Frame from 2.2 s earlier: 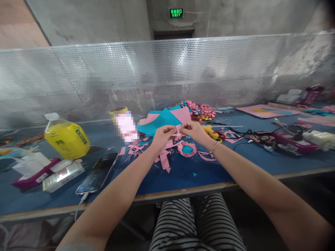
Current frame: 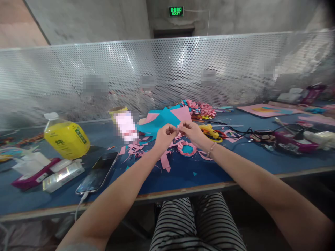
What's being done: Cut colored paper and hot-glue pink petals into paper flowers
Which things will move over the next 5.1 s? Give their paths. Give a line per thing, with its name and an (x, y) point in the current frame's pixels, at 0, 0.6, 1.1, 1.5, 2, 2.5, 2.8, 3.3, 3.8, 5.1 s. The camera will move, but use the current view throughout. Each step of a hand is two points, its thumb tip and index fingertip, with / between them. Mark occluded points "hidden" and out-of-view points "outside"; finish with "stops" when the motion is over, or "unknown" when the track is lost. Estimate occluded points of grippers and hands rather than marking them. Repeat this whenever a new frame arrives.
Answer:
yellow hot glue gun: (207, 128) (207, 128) (204, 127) (204, 126) (195, 112) (192, 114) (192, 114) (192, 114) (210, 127) (217, 129)
right hand: (178, 127)/(180, 128) (181, 127)/(181, 126) (200, 130)/(204, 132) (205, 130)/(206, 131) (196, 121)/(199, 115) (194, 121)/(196, 116) (193, 120)/(196, 116) (194, 121)/(197, 116) (208, 127)/(213, 125) (177, 128)/(181, 129)

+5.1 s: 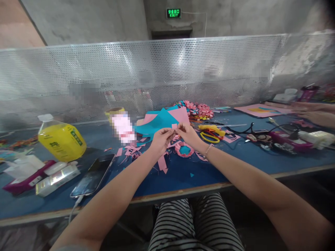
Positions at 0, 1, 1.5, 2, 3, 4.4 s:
pink paper flower with blue center: (184, 150) (179, 143) (176, 138) (176, 140) (175, 135) (176, 133)
small pink paper petal: (175, 127) (188, 124) (181, 131) (178, 131) (176, 134) (175, 132)
left hand: (176, 130)/(171, 131) (176, 140)/(175, 134) (175, 135)/(170, 132) (175, 137)/(170, 133) (170, 136)/(172, 136) (174, 134)/(171, 134)
right hand: (175, 130)/(178, 130) (188, 122)/(194, 121) (183, 133)/(183, 132) (182, 134)/(181, 132) (181, 134)/(182, 134) (182, 134)/(180, 132)

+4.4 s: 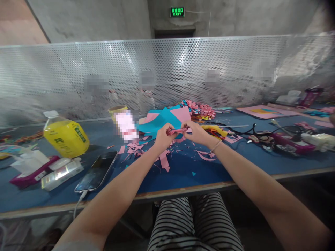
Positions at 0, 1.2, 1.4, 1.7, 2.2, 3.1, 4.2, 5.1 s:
pink paper flower with blue center: (178, 132) (182, 135) (186, 141) (186, 144) stops
small pink paper petal: (177, 131) (175, 130) (174, 132) (171, 128) (157, 131) hidden hidden hidden
left hand: (177, 133)/(173, 133) (176, 128)/(173, 130) (175, 132)/(172, 132) (172, 131)/(169, 128) (161, 132)/(161, 130) (175, 137)/(177, 139) (159, 128)/(158, 133) (162, 133)/(165, 133)
right hand: (184, 133)/(182, 131) (185, 128)/(183, 127) (189, 135)/(185, 135) (190, 135)/(187, 137) (187, 132)/(182, 126) (182, 136)/(176, 131) (174, 153)/(170, 156) (179, 132)/(179, 129)

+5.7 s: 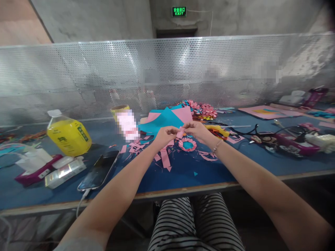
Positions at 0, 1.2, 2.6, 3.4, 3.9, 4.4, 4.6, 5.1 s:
yellow hot glue gun: (216, 130) (205, 109) (196, 113) (196, 113) (198, 112) (203, 113) (203, 114) (200, 115)
small pink paper petal: (181, 132) (175, 124) (177, 124) (176, 123) (175, 122) (174, 122) (173, 121) (171, 121)
left hand: (179, 137)/(179, 133) (176, 128)/(173, 128) (178, 129)/(177, 128) (177, 128)/(177, 127) (175, 127)/(176, 126) (174, 124)/(170, 124) (172, 123)/(166, 122) (170, 122)/(167, 123)
right hand: (183, 132)/(183, 129) (203, 117)/(202, 113) (195, 119)/(199, 113) (197, 120)/(200, 115) (197, 119)/(201, 114) (200, 120)/(207, 115) (200, 121)/(206, 117) (198, 122)/(204, 117)

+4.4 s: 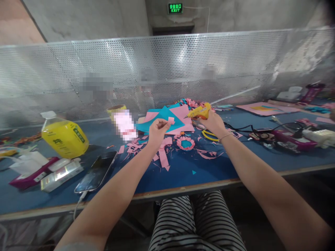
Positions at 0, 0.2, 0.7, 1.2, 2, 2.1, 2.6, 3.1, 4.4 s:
yellow hot glue gun: (200, 112) (201, 112) (198, 114) (199, 109) (190, 112) (189, 112) (190, 112) (190, 111) hidden
right hand: (198, 119)/(205, 113) (198, 119)/(204, 115) (196, 120)/(202, 116) (195, 117)/(200, 111) (189, 118)/(192, 115) (189, 118)/(192, 115) (189, 118)/(193, 116) (192, 118)/(194, 116) unknown

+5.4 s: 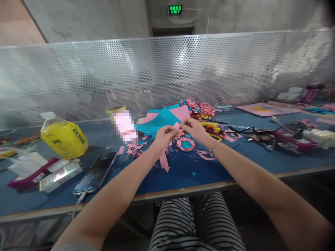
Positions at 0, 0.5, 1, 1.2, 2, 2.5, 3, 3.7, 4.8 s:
pink paper flower with blue center: (185, 144) (185, 144) (189, 145) (188, 143) (179, 131) (179, 131) (178, 131) (176, 131) (170, 123)
small pink paper petal: (177, 126) (182, 123) (186, 121) (187, 121) (185, 123) (184, 124) (181, 125) (178, 129) hidden
left hand: (181, 130)/(176, 131) (182, 137)/(178, 138) (180, 144)/(180, 141) (182, 141)/(180, 136) (175, 131)/(173, 130) (176, 131)/(171, 130) (175, 131)/(170, 132) (167, 132)/(169, 131) (169, 126)/(162, 129)
right hand: (181, 126)/(182, 126) (184, 123)/(186, 123) (187, 122)/(191, 120) (190, 120)/(194, 118) (187, 125)/(185, 121) (185, 126)/(183, 123) (182, 129)/(180, 123) (184, 129)/(181, 128) (178, 132)/(182, 115)

